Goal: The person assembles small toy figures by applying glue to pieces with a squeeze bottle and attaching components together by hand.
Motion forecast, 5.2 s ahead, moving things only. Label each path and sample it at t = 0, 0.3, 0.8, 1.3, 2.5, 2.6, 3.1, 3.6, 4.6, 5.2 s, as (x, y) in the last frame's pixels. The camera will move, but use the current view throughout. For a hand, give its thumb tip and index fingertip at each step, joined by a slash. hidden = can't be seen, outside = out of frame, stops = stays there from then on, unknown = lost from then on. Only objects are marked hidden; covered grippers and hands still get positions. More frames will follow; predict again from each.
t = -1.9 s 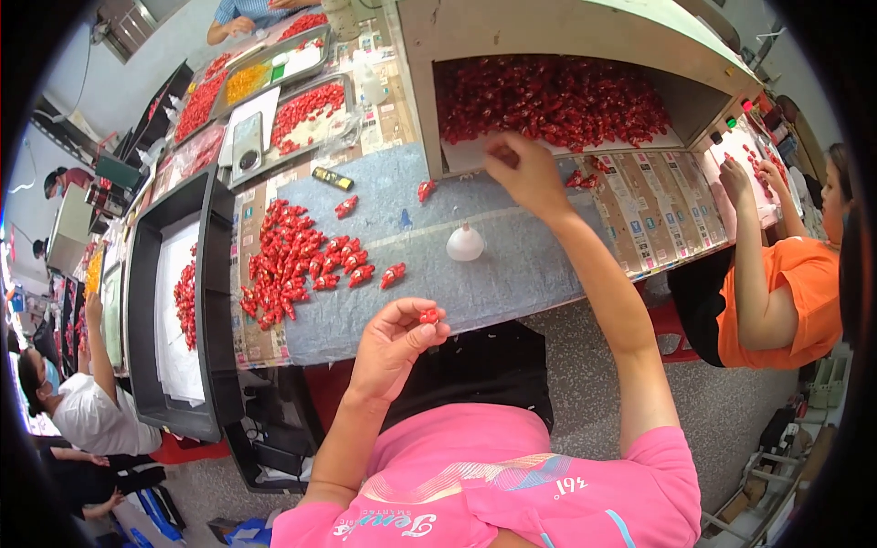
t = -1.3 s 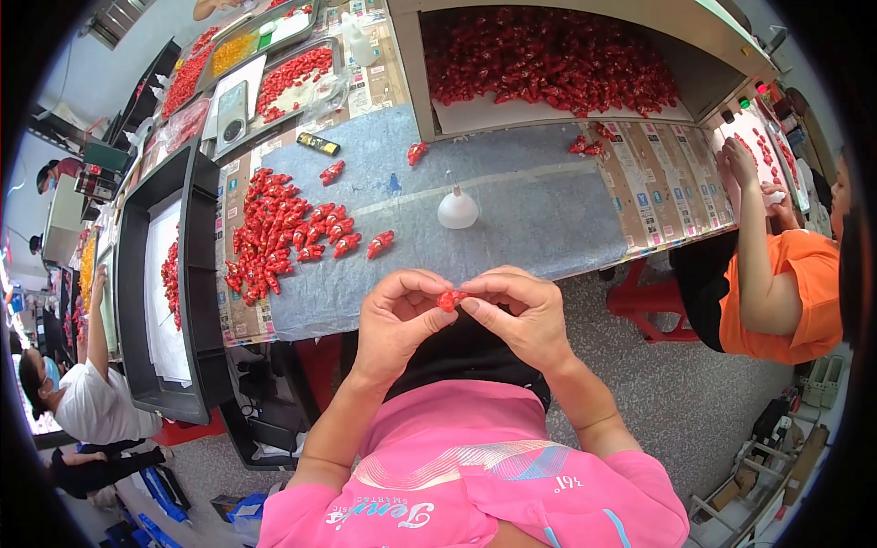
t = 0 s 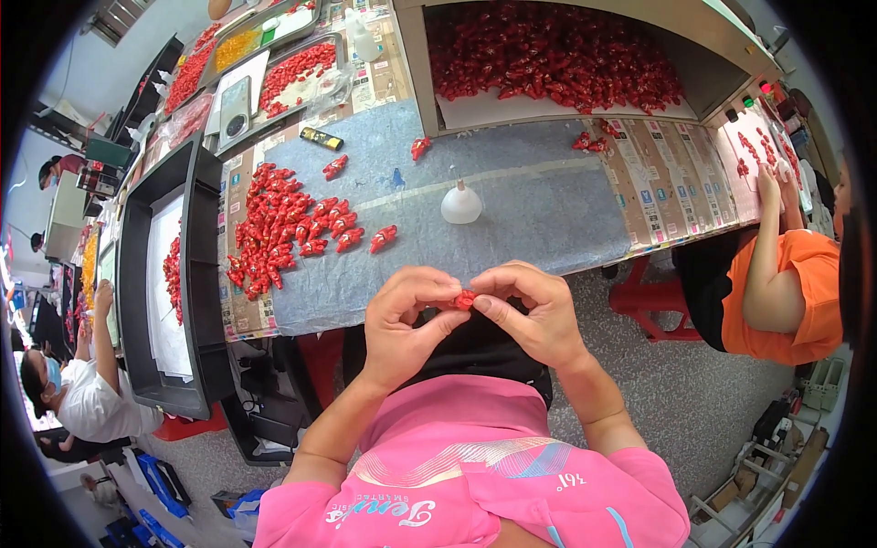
white glue squeeze bottle: (460, 204) (460, 204) (460, 204) (460, 204) (460, 204) (460, 204) (534, 246) (539, 268) stops
small red toy figure: (465, 300) (466, 302) (465, 303) (428, 290) hidden hidden (337, 260) stops
small red toy figure: (421, 148) (421, 148) (421, 148) (421, 148) (420, 153) (418, 155) (433, 260) (449, 271) stops
left hand: (464, 313)/(458, 294) (458, 312)/(454, 297) (456, 313)/(451, 300) (422, 297)/(417, 283) (425, 162)/(419, 144) (424, 164)/(421, 147) (422, 268)/(437, 248) (439, 278)/(451, 258) (441, 279)/(453, 260) (446, 285)/(447, 267)
right hand: (481, 302)/(479, 289) (485, 303)/(479, 291) (480, 306)/(479, 297) (482, 280)/(476, 265) (487, 235)/(470, 180) (467, 236)/(460, 181) (514, 270)/(525, 222) (523, 283)/(533, 253) stops

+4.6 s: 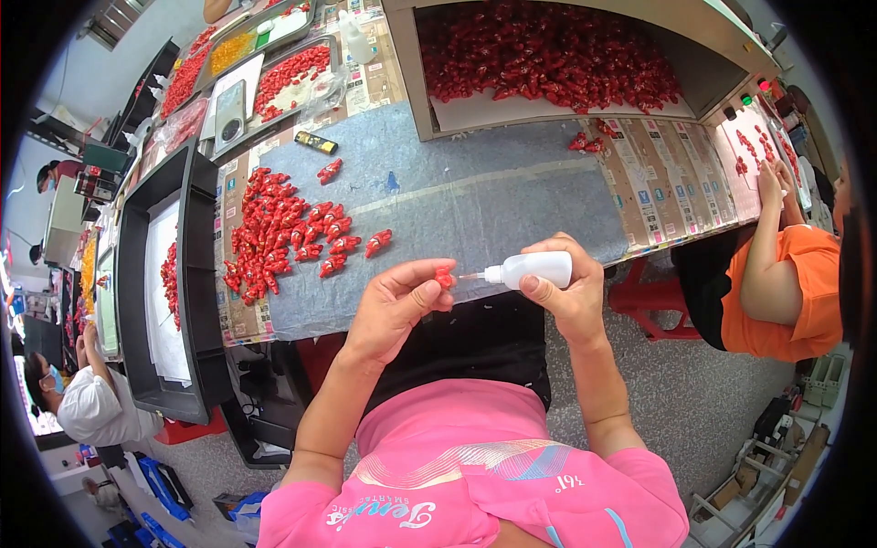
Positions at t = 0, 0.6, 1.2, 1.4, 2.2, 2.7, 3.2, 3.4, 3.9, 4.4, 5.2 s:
white glue squeeze bottle: (534, 271) (531, 277) (528, 279) (527, 276) (527, 274) (479, 217) (448, 206) stops
small red toy figure: (445, 279) (442, 277) (440, 278) (440, 279) (441, 277) (423, 280) (416, 290) (425, 298) (416, 290) (455, 296) (463, 308)
left hand: (437, 283)/(448, 264) (442, 289)/(442, 271) (444, 289)/(441, 271) (443, 289)/(442, 272) (441, 286)/(443, 269) (416, 286)/(423, 271) (408, 298)/(416, 280) (415, 303)/(428, 283) (406, 292)/(420, 271) (435, 302)/(446, 280) (452, 316)/(452, 296)
right hand: (520, 282)/(530, 256) (517, 287)/(528, 263) (513, 286)/(523, 263) (512, 284)/(523, 261) (513, 283)/(523, 260) (471, 231)/(481, 204) (491, 127)/(476, 111) (477, 98)/(460, 84) (481, 184)/(481, 169) (477, 305)/(476, 289) (483, 312)/(481, 300)

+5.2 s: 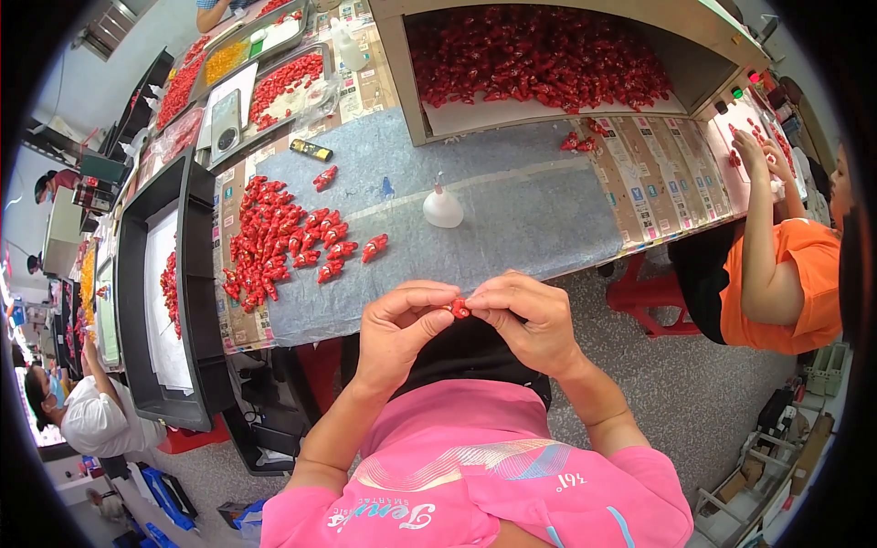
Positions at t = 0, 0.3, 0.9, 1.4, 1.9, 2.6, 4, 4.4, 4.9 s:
small red toy figure: (459, 308) (465, 311) (468, 307) (467, 305) (462, 302) (403, 239) hidden hidden hidden
left hand: (449, 317)/(448, 298) (454, 319)/(455, 304) (458, 320)/(454, 301) (454, 314)/(450, 295) (450, 310)/(448, 291) (395, 248)/(389, 229) (377, 275)/(376, 256) stops
right hand: (479, 313)/(477, 301) (482, 312)/(481, 303) (485, 309)/(482, 297) (480, 307)/(483, 297) (479, 300)/(480, 293) (503, 253)/(501, 233) (427, 70)/(427, 33) (448, 84)/(452, 63) (445, 83)/(445, 69)

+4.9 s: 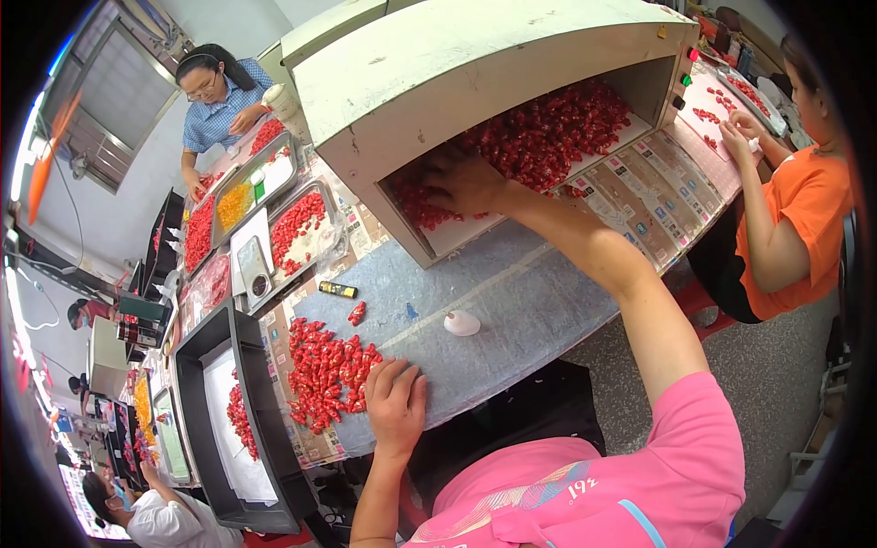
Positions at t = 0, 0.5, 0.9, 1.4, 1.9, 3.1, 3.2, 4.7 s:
white glue squeeze bottle: (462, 323) (462, 323) (462, 323) (462, 323) (461, 323) (528, 338) stops
small red toy figure: hidden hidden hidden (432, 332) (438, 326) (458, 364) stops
handful of red toy figures: hidden (453, 166) (463, 245) (454, 292) stops
left hand: (421, 381)/(414, 372) (421, 380)/(416, 372) (418, 376)/(413, 367) (422, 347)/(420, 333) (426, 334)/(434, 317) (457, 372)/(459, 352) stops
right hand: (432, 197)/(428, 183) (444, 179)/(443, 174) (448, 263)/(449, 251) (462, 250)/(462, 278) (471, 344)/(460, 306) (522, 354)/(529, 325) stops

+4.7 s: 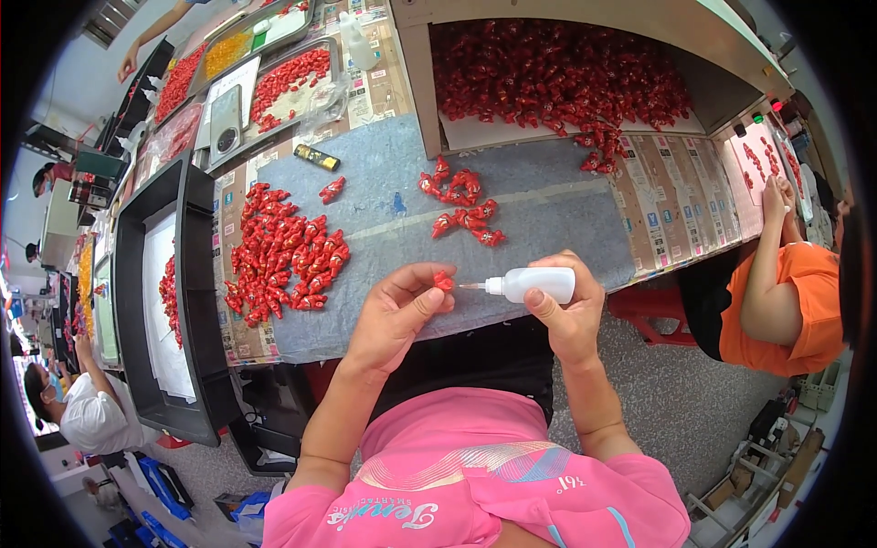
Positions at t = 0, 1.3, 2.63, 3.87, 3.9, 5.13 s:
white glue squeeze bottle: (536, 285) (531, 288) (459, 259) stops
small red toy figure: (444, 281) (443, 285) (393, 303) (460, 330) (461, 330) (470, 342)
left hand: (441, 293)/(448, 271) (446, 296)/(449, 276) (392, 314)/(389, 288) (446, 338)/(452, 311) (447, 339)/(453, 312) (460, 350)/(458, 331)
right hand: (524, 296)/(536, 271) (519, 299)/(531, 274) (507, 185)/(499, 161) (479, 333)/(485, 320) (479, 333)/(486, 320) (489, 346)/(493, 340)

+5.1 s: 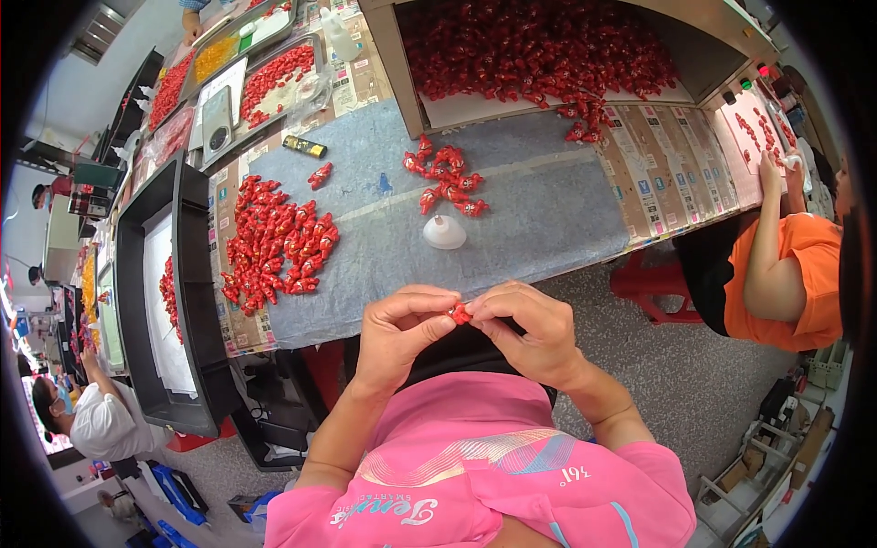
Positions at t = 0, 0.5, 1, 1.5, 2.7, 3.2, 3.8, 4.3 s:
white glue squeeze bottle: (444, 232) (444, 232) (444, 232) (444, 232) (444, 232) (444, 232) (444, 232) (518, 282)
small red toy figure: (459, 314) (458, 316) (454, 317) (450, 318) (362, 271) (356, 264) stops
small red toy figure: (471, 207) (471, 207) (471, 207) (471, 207) (468, 208) (448, 304) (414, 302) (418, 293)
right hand: (480, 319)/(482, 311) (478, 321)/(480, 311) (474, 324)/(478, 314) (472, 326)/(473, 307) (486, 223)/(481, 200) (467, 311)/(472, 289) (448, 252)/(456, 212) (499, 305)/(510, 258)

